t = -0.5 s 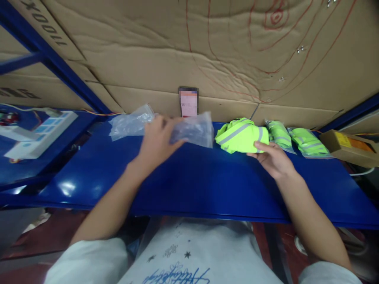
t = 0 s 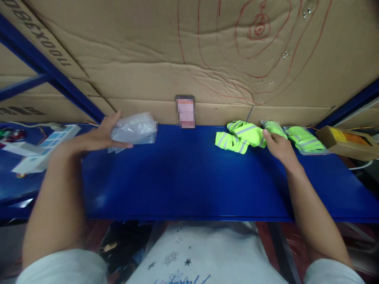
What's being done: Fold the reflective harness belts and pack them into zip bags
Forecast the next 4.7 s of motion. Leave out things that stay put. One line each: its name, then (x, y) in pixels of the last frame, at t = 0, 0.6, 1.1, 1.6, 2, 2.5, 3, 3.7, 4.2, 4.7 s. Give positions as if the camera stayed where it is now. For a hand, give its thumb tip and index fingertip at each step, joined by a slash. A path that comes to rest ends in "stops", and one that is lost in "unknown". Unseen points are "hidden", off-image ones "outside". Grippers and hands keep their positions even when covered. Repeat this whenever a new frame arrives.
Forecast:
neon reflective harness belt: (252, 135) (252, 142) (257, 143) stops
clear zip bag: (133, 129) (134, 134) stops
neon reflective harness belt: (275, 129) (275, 129) (275, 132) (249, 150) (215, 174) (198, 171) stops
clear zip bag: (275, 129) (275, 129) (276, 134) (253, 151) (220, 175) (200, 171) stops
left hand: (135, 142)/(122, 112) (140, 120)/(141, 117) (192, 157)/(197, 156) (195, 164)/(199, 164) (222, 188)/(222, 169) (194, 140)/(192, 127) (191, 125)/(184, 110) (194, 124)/(185, 109) (204, 143)/(201, 134) (195, 126)/(186, 110)
right hand: (262, 131)/(263, 137) (245, 141)/(246, 126) (281, 148)/(280, 138) unknown

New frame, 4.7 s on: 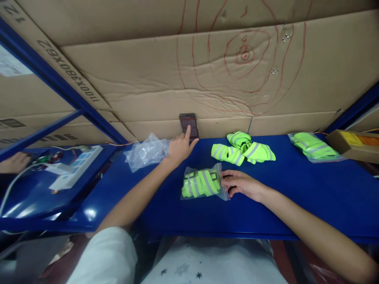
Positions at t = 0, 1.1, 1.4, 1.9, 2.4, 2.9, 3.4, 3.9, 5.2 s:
neon reflective harness belt: (202, 184) (207, 195) (202, 193) (203, 182) (210, 182) (213, 182) (215, 181) (243, 147) (254, 142)
clear zip bag: (204, 184) (208, 193) (204, 193) (204, 182) (216, 183) (218, 181) (220, 180) (196, 158) (148, 161)
neon reflective harness belt: (315, 147) (315, 147) (315, 147) (315, 147) (315, 147) (315, 147) (315, 147) (315, 147) (336, 109)
clear zip bag: (316, 148) (316, 148) (316, 148) (316, 148) (316, 148) (316, 148) (316, 148) (316, 148) (343, 111)
left hand: (197, 140)/(189, 127) (223, 190)/(213, 190) (215, 193)/(211, 195) (206, 171)/(203, 177) (210, 193)/(213, 170) (220, 197)/(219, 170) (213, 194)/(216, 166) (193, 172)/(192, 148) (194, 167)/(196, 160)
right hand: (221, 183)/(219, 177) (217, 185)/(220, 188) (214, 188)/(218, 192) (217, 182)/(225, 186) (219, 185)/(226, 187) (217, 191)/(221, 181) (217, 186)/(224, 182) (248, 151)/(252, 153) (332, 128)/(318, 117)

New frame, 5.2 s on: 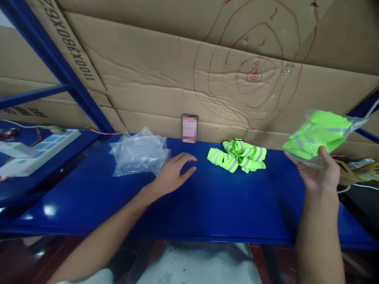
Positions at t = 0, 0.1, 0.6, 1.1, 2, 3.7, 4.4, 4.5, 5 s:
neon reflective harness belt: (317, 135) (305, 136) (209, 164) (196, 180) (204, 176) hidden (237, 137) stops
clear zip bag: (321, 137) (308, 138) (210, 163) (200, 181) (209, 178) (204, 151) (215, 185) (228, 180) (250, 146)
left hand: (193, 168)/(196, 161) (203, 176)/(205, 161) (198, 165)/(198, 160) (146, 173)/(181, 190) (204, 182)/(199, 188) (188, 161)/(186, 160) (207, 190)/(209, 185) (206, 189)/(211, 181) (155, 157)/(151, 148)
right hand: (312, 149)/(303, 139) (306, 149)/(290, 141) (231, 173)/(222, 176) (227, 180)/(223, 185) (215, 187)/(221, 193) unknown

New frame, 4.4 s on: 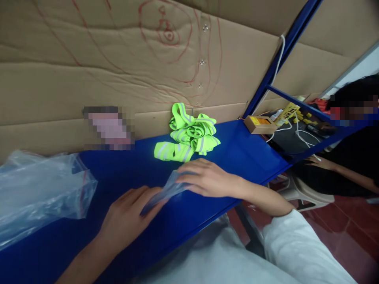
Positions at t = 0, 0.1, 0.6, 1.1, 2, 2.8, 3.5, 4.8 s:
clear zip bag: (168, 189) (179, 178) (192, 132) (17, 206) (36, 192) (46, 182) stops
neon reflective harness belt with black buckle: (173, 151) (173, 151) (173, 151) (173, 151) (173, 151) (173, 151) (170, 180) (152, 188)
left hand: (161, 198)/(162, 191) (160, 197)/(163, 186) (64, 191)/(49, 180) unknown
right hand: (186, 189)/(175, 182) (200, 170)/(193, 169) (210, 135)/(205, 127) (24, 242)/(25, 212) (162, 204)/(139, 196) (194, 159)/(190, 143) (183, 171)/(175, 170) (182, 184)/(182, 187)

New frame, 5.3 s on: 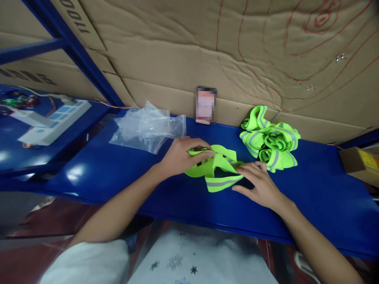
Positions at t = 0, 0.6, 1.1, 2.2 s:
neon reflective harness belt with black buckle: (216, 167) (229, 165) (234, 169) (232, 164)
left hand: (212, 152)/(209, 149) (205, 164)/(208, 150) (213, 173)/(209, 175) (225, 182)/(227, 173)
right hand: (233, 185)/(234, 172) (272, 162)/(261, 158) (230, 189)/(234, 164) (224, 191)/(226, 170)

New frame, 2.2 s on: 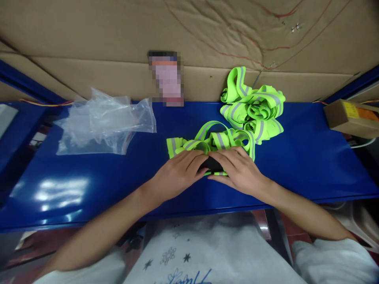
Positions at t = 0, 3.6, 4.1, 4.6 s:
neon reflective harness belt with black buckle: (212, 148) hidden (210, 158) (226, 159)

